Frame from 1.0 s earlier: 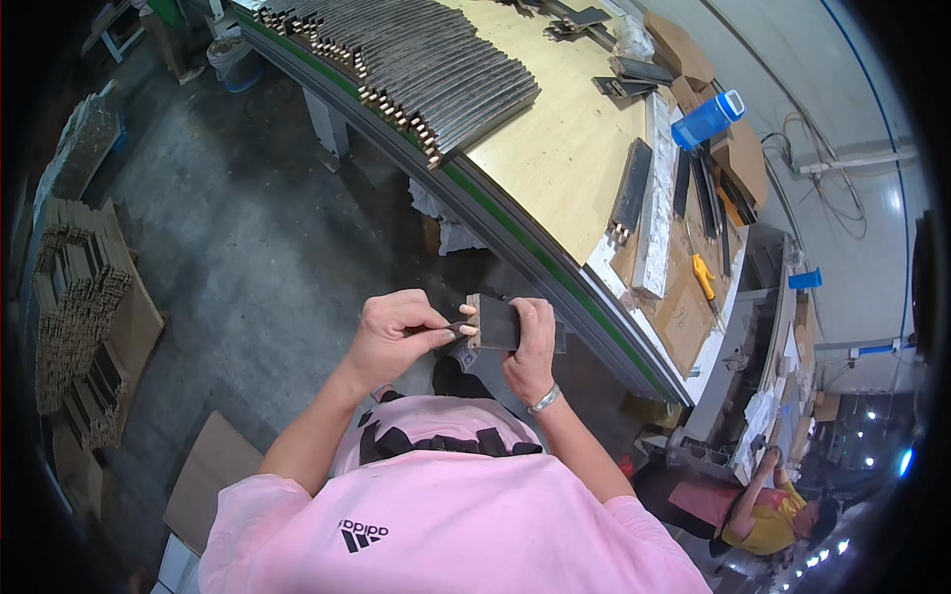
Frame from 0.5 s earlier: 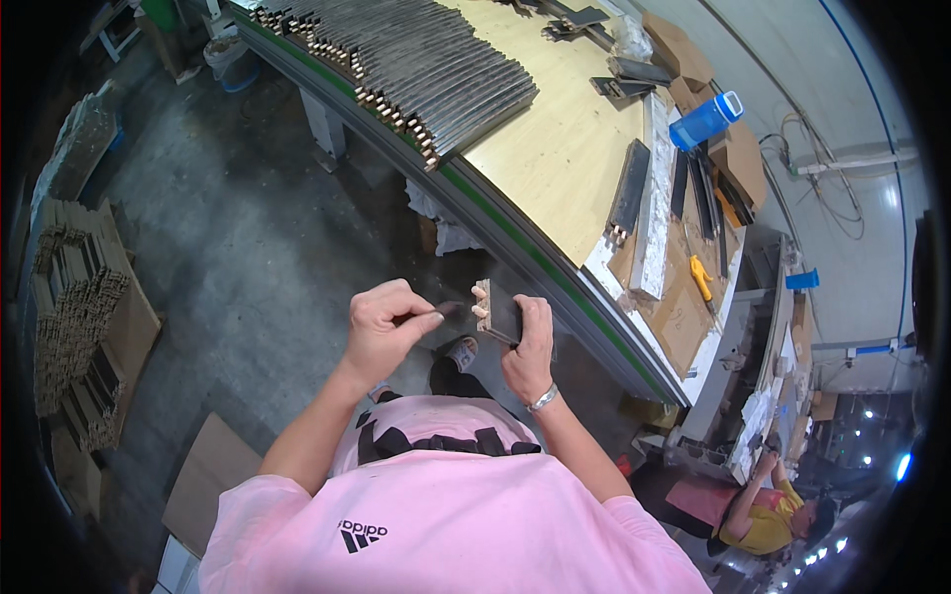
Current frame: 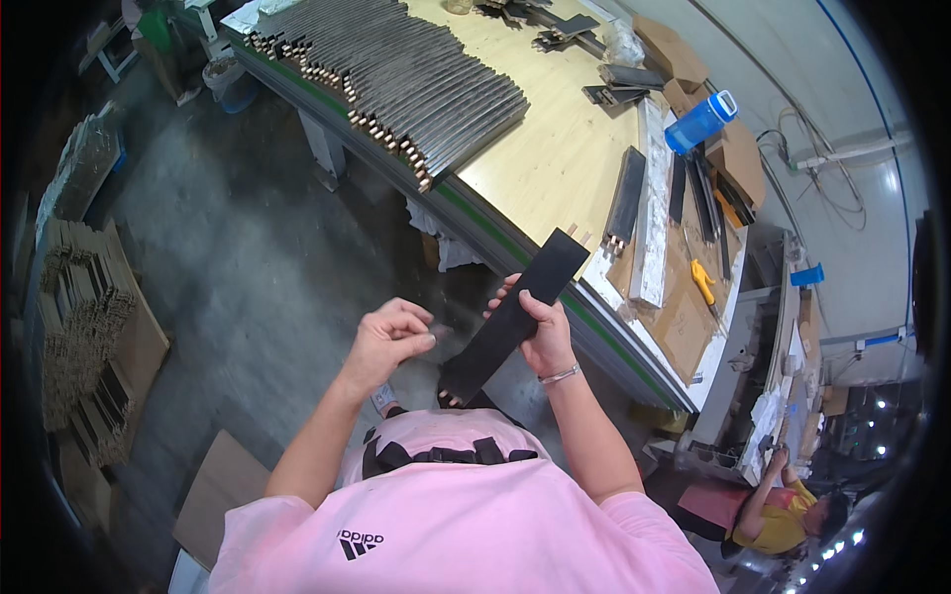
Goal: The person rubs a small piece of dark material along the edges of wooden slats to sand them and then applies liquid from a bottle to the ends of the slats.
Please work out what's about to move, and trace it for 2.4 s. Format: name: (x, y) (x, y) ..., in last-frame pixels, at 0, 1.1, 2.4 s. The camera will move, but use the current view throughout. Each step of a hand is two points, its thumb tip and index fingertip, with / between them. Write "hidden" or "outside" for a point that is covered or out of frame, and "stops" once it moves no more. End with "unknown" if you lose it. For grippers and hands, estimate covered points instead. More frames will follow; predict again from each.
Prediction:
dark wooden slat with dowel ends: (514, 316) (558, 234) (626, 201)
small dark piece of sandpaper: (440, 330) (518, 274) (457, 196)
left hand: (430, 343)/(427, 343) (511, 275)/(507, 280) (449, 200)/(451, 199)
right hand: (519, 293)/(511, 281) (555, 231)/(539, 224) (600, 234)/(631, 240)

